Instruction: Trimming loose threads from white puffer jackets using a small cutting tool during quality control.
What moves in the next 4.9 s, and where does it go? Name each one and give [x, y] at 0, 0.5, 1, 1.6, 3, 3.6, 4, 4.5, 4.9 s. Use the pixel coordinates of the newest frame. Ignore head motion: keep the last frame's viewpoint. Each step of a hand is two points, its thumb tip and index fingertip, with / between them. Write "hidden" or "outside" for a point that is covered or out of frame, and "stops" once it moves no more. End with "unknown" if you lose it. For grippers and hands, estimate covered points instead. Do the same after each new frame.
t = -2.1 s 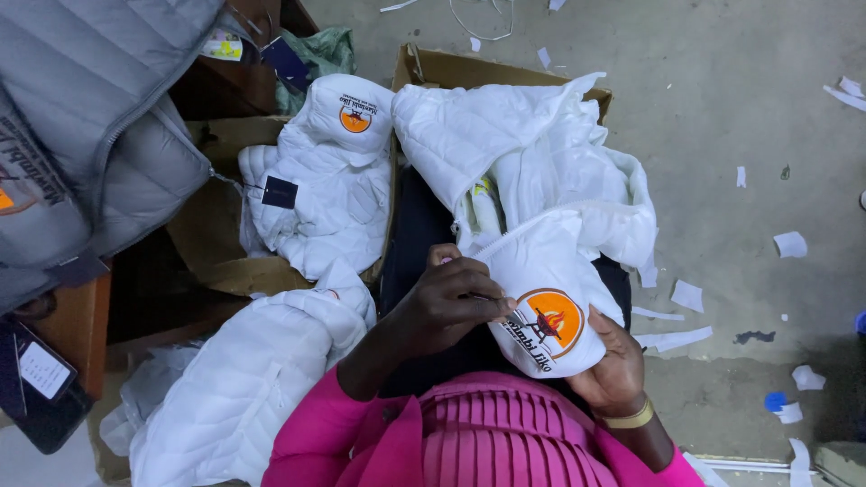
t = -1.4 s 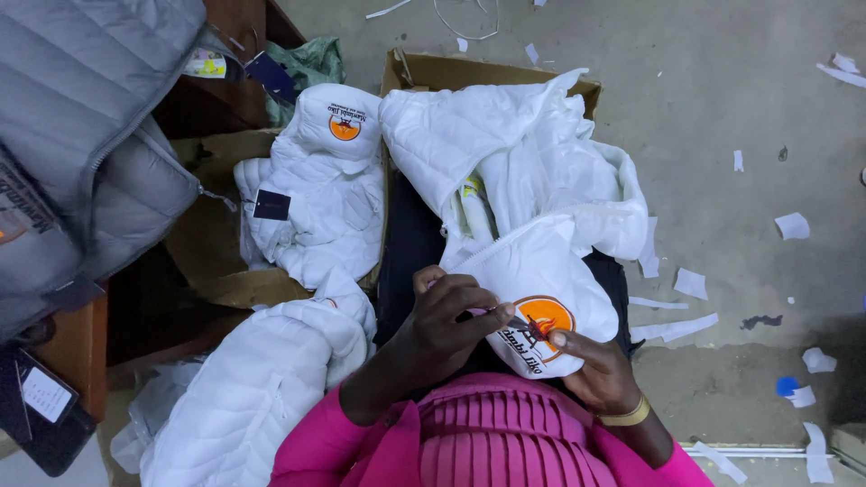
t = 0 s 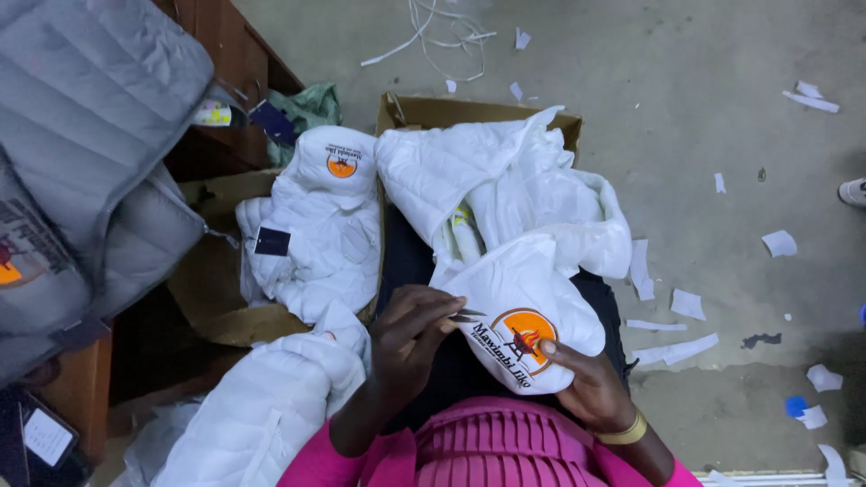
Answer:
white puffer jacket with orange logo: [511, 241] [508, 235] [511, 232] [503, 234] [518, 262] [525, 257] [518, 246] [514, 253] [514, 253]
small thread snips: [457, 315] hidden hidden [498, 322] [465, 336] [468, 319] [432, 335] [470, 362] [473, 361]
left hand: [456, 319]/[463, 304] [473, 335]/[487, 320] [391, 270]/[394, 243] [502, 335]/[492, 295] [506, 364]/[478, 283] [510, 321]/[497, 346] [472, 340]/[455, 358] [482, 378]/[490, 329] [475, 372]/[486, 346]
right hand: [543, 342]/[521, 313] [557, 321]/[520, 308] [570, 318]/[544, 292] [563, 352]/[525, 299] [570, 307]/[537, 297] [602, 339]/[576, 320] [542, 348]/[533, 333] [517, 341]/[512, 327] [517, 343]/[508, 321]

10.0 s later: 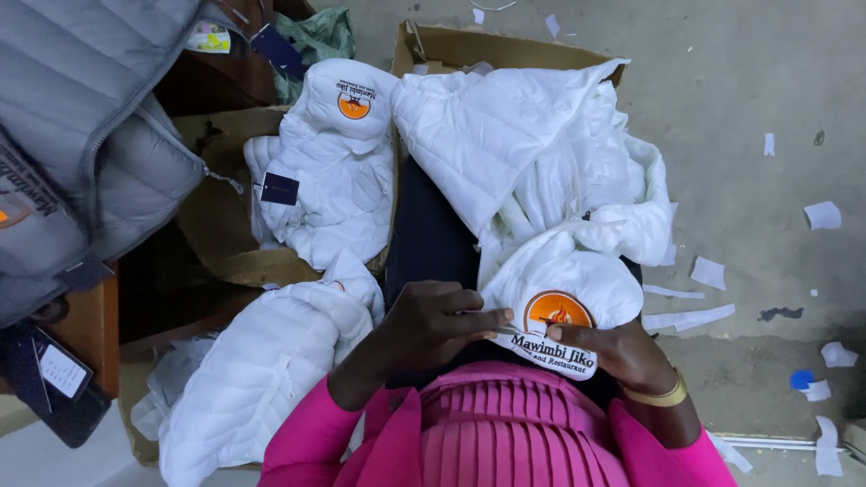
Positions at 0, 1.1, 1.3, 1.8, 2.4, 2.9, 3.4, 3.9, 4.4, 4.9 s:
small thread snips: [502, 326] [501, 323] [502, 323] [501, 321] [500, 317] [514, 311] [512, 306] [507, 306] [512, 318] [517, 318]
left hand: [495, 333]/[509, 320] [494, 328]/[510, 311] [494, 325]/[509, 310] [494, 324]/[511, 308] [494, 322]/[508, 303] [508, 320]/[514, 292] [510, 312]/[518, 286] [511, 316]/[515, 282] [508, 331]/[511, 298] [510, 327]/[519, 296]
right hand: [544, 320]/[534, 287] [541, 322]/[536, 289] [539, 321]/[535, 287] [545, 321]/[540, 289] [548, 320]/[545, 282] [549, 309]/[550, 271] [550, 302]/[548, 267] [559, 297]/[552, 262] [587, 294]/[563, 281] [591, 294]/[574, 284]

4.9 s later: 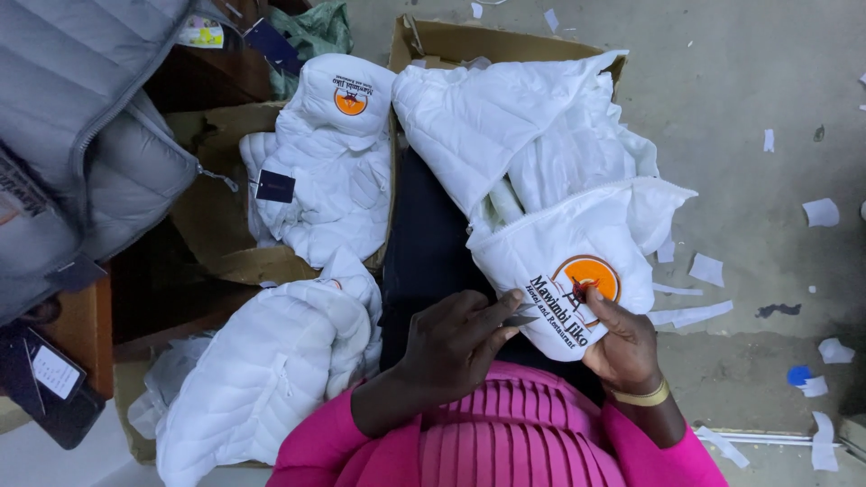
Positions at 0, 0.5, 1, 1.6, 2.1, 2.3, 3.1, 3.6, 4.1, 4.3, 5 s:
left hand: [509, 326]/[518, 295] [514, 327]/[516, 292] [510, 317]/[518, 295] [511, 316]/[512, 292] [512, 317]/[512, 290] [515, 312]/[516, 290] [523, 335]/[525, 302] [524, 335]/[527, 302] [522, 328]/[527, 305] stops
right hand: [591, 291]/[573, 282] [590, 289]/[567, 277] [599, 291]/[565, 276] [590, 295]/[576, 270] [592, 294]/[571, 273] [592, 295]/[576, 273] [562, 322]/[595, 293] [559, 329]/[596, 295] [595, 300]/[581, 282] [592, 302]/[587, 286] [578, 317]/[593, 293]

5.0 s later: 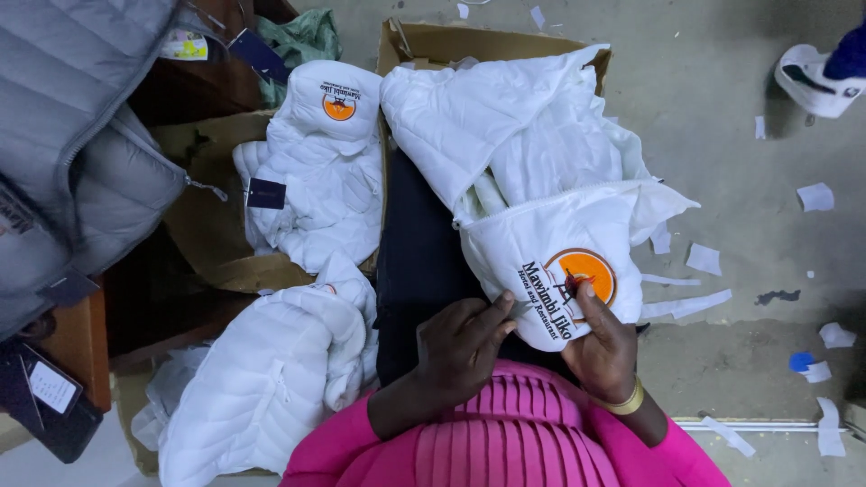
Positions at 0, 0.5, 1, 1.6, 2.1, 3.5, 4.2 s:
small thread snips: [511, 314] [513, 312] [523, 328] stops
left hand: [511, 322]/[508, 296] [511, 321]/[510, 296] [522, 338]/[520, 308] [522, 336]/[526, 309] [522, 333]/[523, 308] [521, 339]/[520, 331] [523, 340]/[527, 326]
right hand: [569, 312]/[583, 287] [580, 298]/[578, 278] [558, 316]/[583, 289] [550, 322]/[573, 290] [554, 315]/[572, 288] [535, 274]/[517, 275] [537, 279]/[518, 278]

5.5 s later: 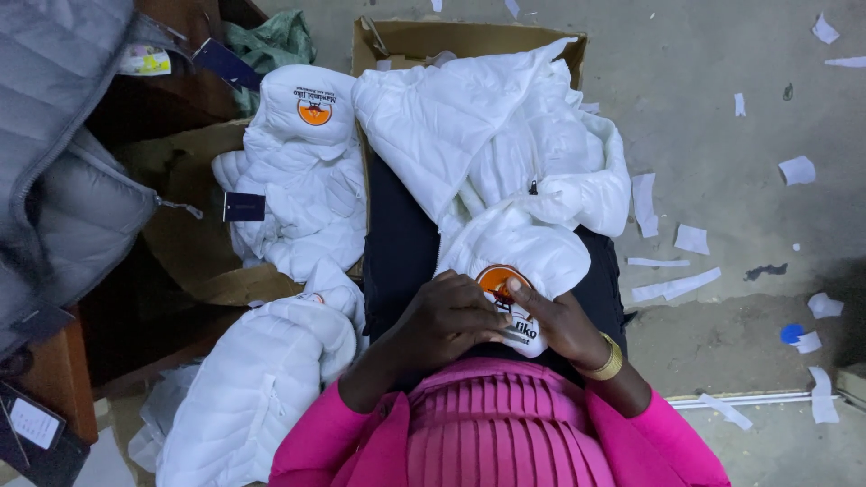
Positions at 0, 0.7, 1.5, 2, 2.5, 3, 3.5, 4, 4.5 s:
small thread snips: [506, 333] [512, 331] [492, 314] [479, 302] [499, 294] [503, 296] [419, 236] [430, 258] [442, 282]
left hand: [506, 339]/[504, 332] [512, 337]/[511, 326] [520, 419]/[553, 414] [503, 309]/[487, 253] [502, 303]/[502, 270] [504, 303]/[506, 270] [462, 261]/[437, 227] [556, 371]/[547, 373] [472, 286]/[469, 255]
right hand: [513, 279]/[495, 272] [518, 281]/[500, 272] [570, 259]/[520, 268] [567, 276]/[532, 270] [552, 274]/[534, 251] [564, 268]/[545, 246] [548, 276]/[528, 252] [522, 296]/[511, 279] [531, 338]/[517, 322]

